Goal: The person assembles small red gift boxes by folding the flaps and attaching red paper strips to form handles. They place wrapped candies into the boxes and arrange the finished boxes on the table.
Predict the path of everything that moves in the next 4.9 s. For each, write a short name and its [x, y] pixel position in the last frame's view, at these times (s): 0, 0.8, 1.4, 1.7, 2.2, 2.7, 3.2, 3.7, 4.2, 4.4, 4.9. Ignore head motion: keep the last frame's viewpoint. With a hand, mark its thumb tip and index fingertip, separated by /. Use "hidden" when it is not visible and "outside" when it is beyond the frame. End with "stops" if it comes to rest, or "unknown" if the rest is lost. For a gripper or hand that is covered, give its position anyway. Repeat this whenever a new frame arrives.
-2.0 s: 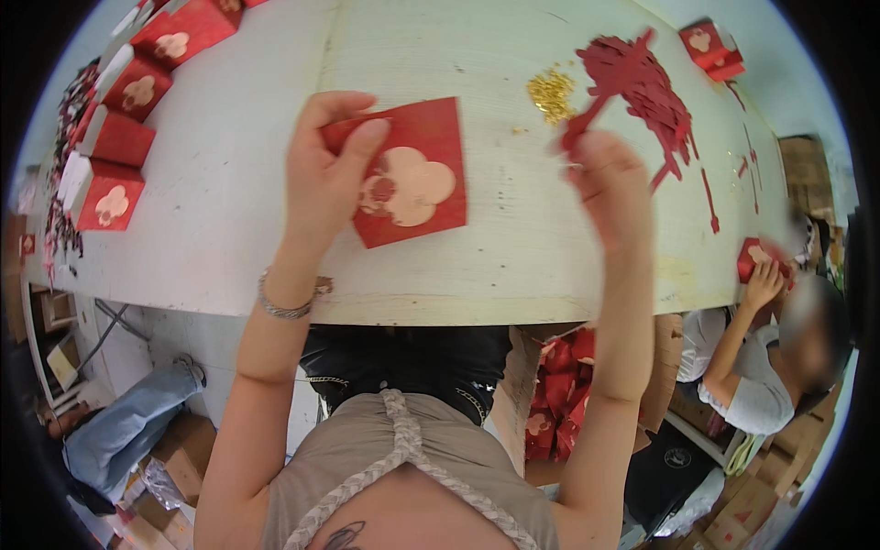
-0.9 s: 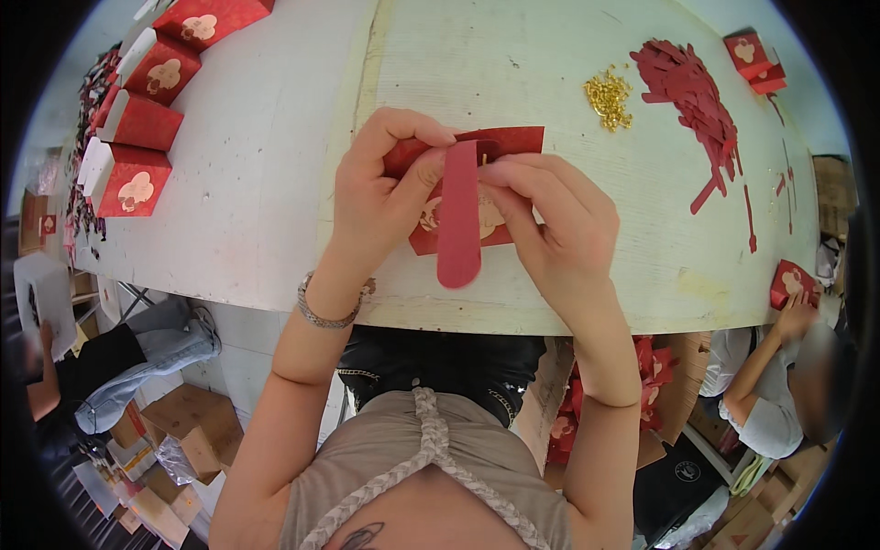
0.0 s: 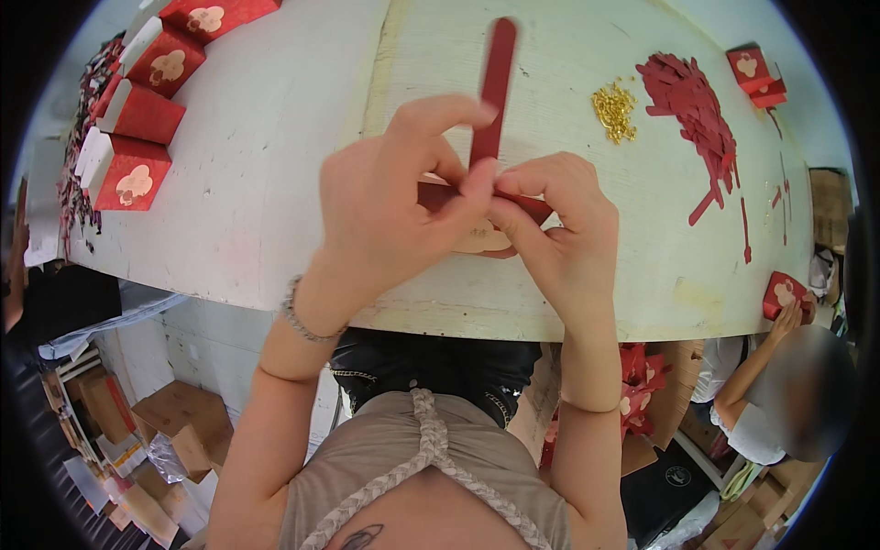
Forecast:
red gift box: [478, 220] [481, 191] [474, 189] [481, 191] [480, 230] [497, 257] hidden hidden hidden hidden hidden
red gift box: hidden hidden hidden hidden [90, 149] [90, 149] [165, 167] [439, 207] [446, 223] [438, 231] [441, 248]
red paper strip: [492, 96] [434, 209] [442, 252] [454, 236] [477, 208] [522, 216] hidden hidden hidden hidden hidden
left hand: [471, 165]/[486, 136] [432, 175]/[446, 172] [441, 232]/[455, 209] [465, 224]/[463, 197] [453, 217]/[460, 194] [466, 258]/[463, 241] [172, 209]/[160, 203] [388, 270]/[362, 205] [401, 169]/[393, 160] [425, 177]/[408, 160] [414, 189]/[418, 159]
right hand: [484, 204]/[505, 191] [470, 233]/[492, 217] [476, 237]/[492, 216] [478, 234]/[492, 219] [484, 224]/[512, 216] [510, 245]/[524, 228] [566, 358]/[584, 320] [449, 284]/[499, 225] [478, 186]/[517, 154] [474, 191]/[515, 135] [477, 194]/[486, 177]

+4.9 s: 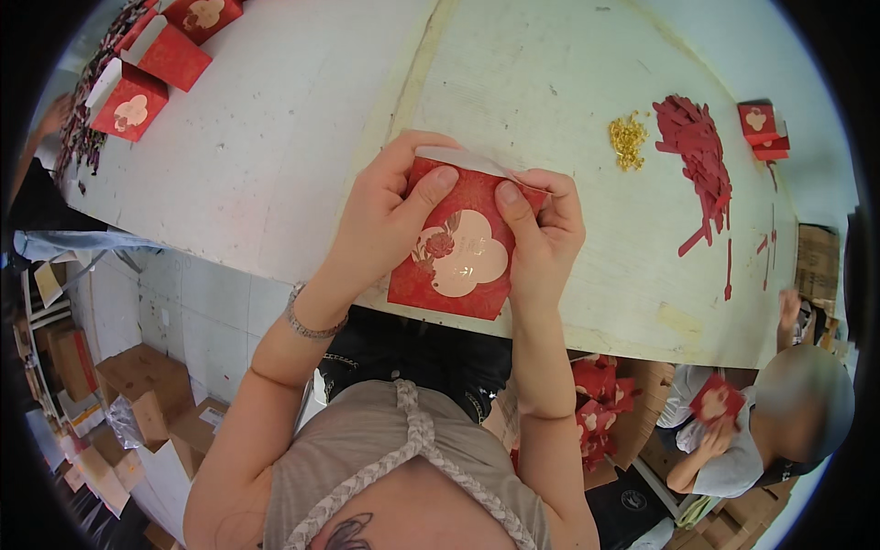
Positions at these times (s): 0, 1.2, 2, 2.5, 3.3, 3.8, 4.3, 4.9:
red gift box: [461, 236] [454, 260] [449, 183] [495, 206] [489, 209] [497, 221] [499, 232] [493, 239]
red paper strip: [729, 271] [729, 271] [726, 264] [538, 91] [510, 85] [569, 221] [584, 236] [565, 152]
left hand: [447, 176]/[455, 149] [436, 197]/[454, 172] [454, 139]/[453, 126] [492, 153]/[497, 133] [489, 158]/[485, 141] [499, 178]/[501, 160] [502, 199]/[500, 184] [488, 152]/[550, 134]
right hand: [506, 191]/[516, 177] [519, 223]/[511, 214] [726, 293]/[729, 294] [538, 186]/[549, 177] [649, 134]/[648, 130] [522, 208]/[532, 192] [518, 220]/[531, 208] [507, 220]/[535, 212]

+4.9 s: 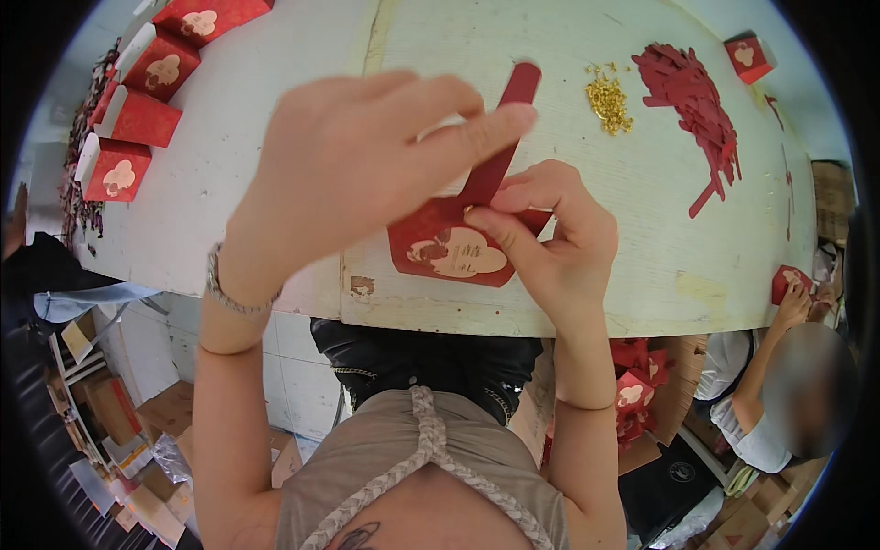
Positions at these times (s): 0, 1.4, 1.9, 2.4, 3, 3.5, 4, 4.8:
red gift box: [461, 242] [457, 212] [484, 249] [490, 236] [485, 283] hidden hidden hidden
red gift box: [140, 118] [140, 118] [140, 118] [140, 118] [140, 118] [174, 112] [400, 197] [418, 240]
red paper strip: [500, 135] [451, 254] [511, 231] [541, 165] [542, 237] hidden hidden hidden
left hand: [428, 154]/[489, 117] [434, 259]/[425, 245] [474, 240]/[489, 218] [496, 221]/[485, 208] [477, 276]/[483, 256] [172, 131]/[171, 121] [317, 230]/[309, 159] [391, 173]/[385, 143]
right hand: [472, 220]/[497, 205] [462, 261]/[477, 236] [501, 236]/[516, 233] [530, 184]/[546, 162] [529, 248]/[546, 243] [607, 347]/[613, 306] [438, 235]/[479, 173] [455, 174]/[457, 144]

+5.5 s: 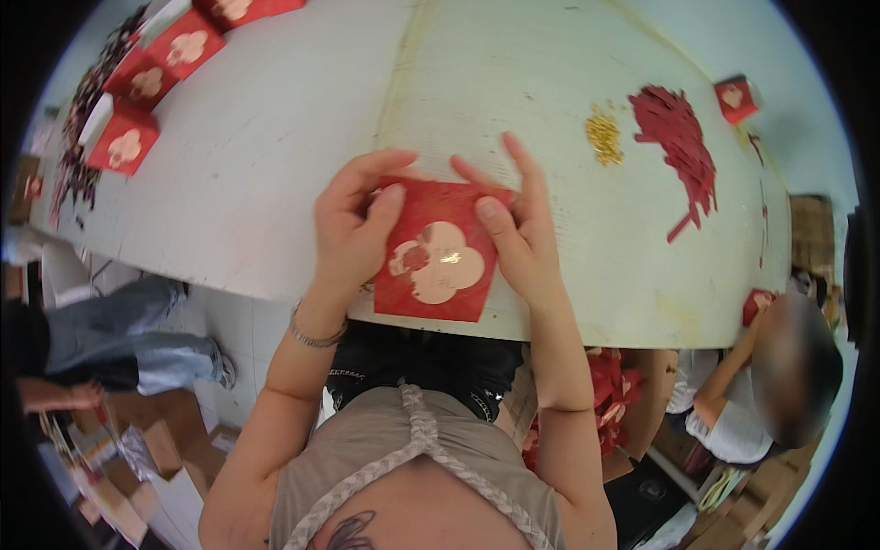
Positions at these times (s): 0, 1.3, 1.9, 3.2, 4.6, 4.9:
red gift box: [437, 250] [439, 194] [463, 242] [474, 213] [510, 220] [517, 214]
red paper strip: hidden [664, 194] [543, 133] [546, 193] [532, 288] [506, 296]
left hand: [398, 188]/[409, 158] [432, 151]/[429, 136] [469, 171]/[481, 164] [463, 187]/[463, 174] [480, 218]/[485, 208] [475, 225]/[485, 223]
right hand: [480, 197]/[461, 189] [669, 196]/[675, 205] [541, 203]/[539, 190] [531, 216]/[540, 206] [508, 252]/[516, 239] [505, 251]/[519, 239]

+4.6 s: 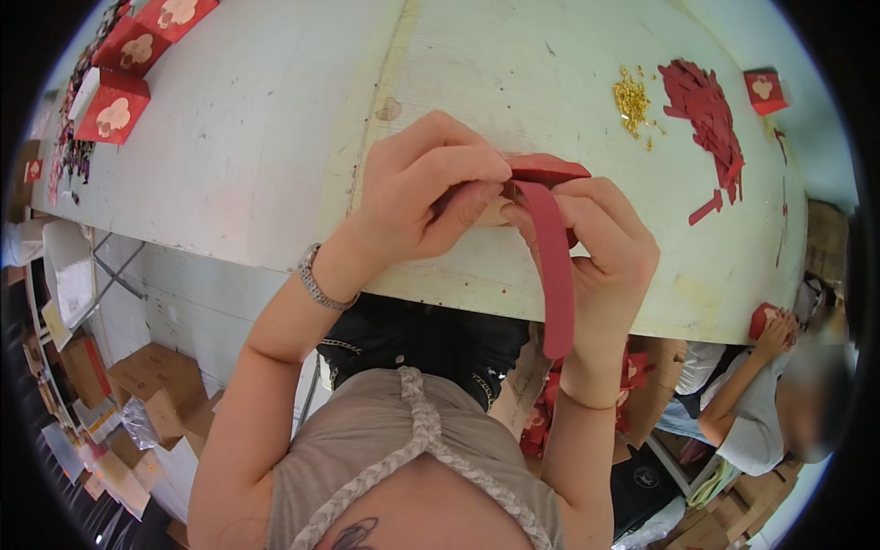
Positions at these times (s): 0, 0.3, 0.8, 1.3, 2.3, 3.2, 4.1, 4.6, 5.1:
red gift box: [529, 186] [535, 176] [523, 171] [566, 184] [519, 153] [508, 150] [486, 158] [501, 155] [488, 151]
red paper strip: [553, 268] [521, 275] [543, 266] [522, 235] [472, 169] [460, 177] [463, 212] [454, 215] [457, 221]
left hand: [496, 180]/[503, 168] [489, 188]/[503, 186] [484, 194]/[483, 184] [516, 156]/[509, 158] [454, 138]/[461, 120] [444, 154]/[456, 128] [450, 201]/[466, 183] [481, 202]/[469, 186] [467, 199]/[463, 178]
right hand: [527, 223]/[537, 208] [523, 221]/[541, 209] [519, 208]/[540, 192] [510, 177]/[532, 169] [489, 206]/[524, 196] [488, 208]/[520, 192] [484, 216]/[499, 188] [487, 219]/[501, 191] [479, 207]/[501, 185]

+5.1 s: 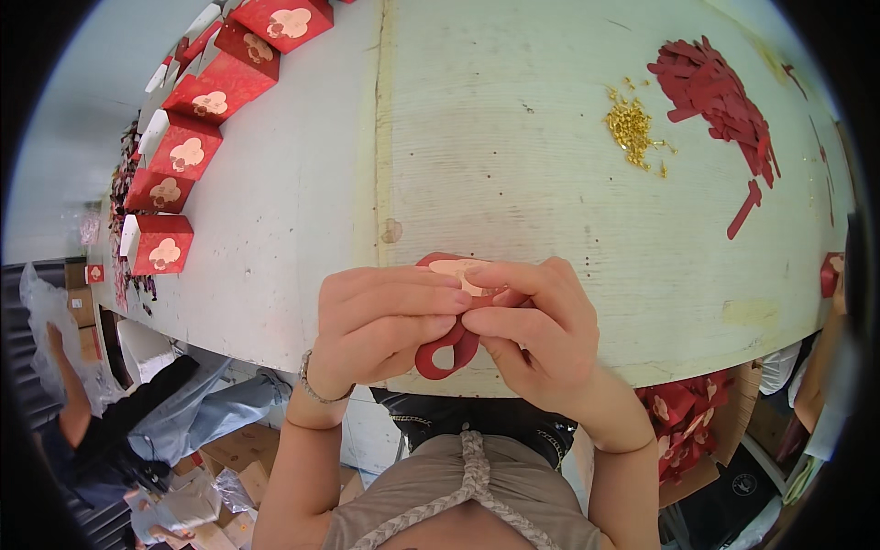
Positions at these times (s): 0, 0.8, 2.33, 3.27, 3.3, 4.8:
red gift box: [465, 279] [459, 331] hidden hidden hidden hidden
red gift box: [158, 245] [158, 245] [188, 240] [174, 245] stops
red gift box: [206, 98] [206, 98] [206, 98] [216, 27] [211, 24] hidden
red paper strip: [445, 355] [458, 300] hidden hidden hidden hidden
left hand: [456, 328]/[441, 318] [450, 309]/[412, 259] [144, 239]/[164, 213] [157, 180]/[142, 145] [159, 175]/[144, 137] [286, 1]/outside
right hand: [471, 330]/[477, 317] [461, 321]/[448, 286] outside [248, 12]/[251, 8] [244, 6]/outside outside

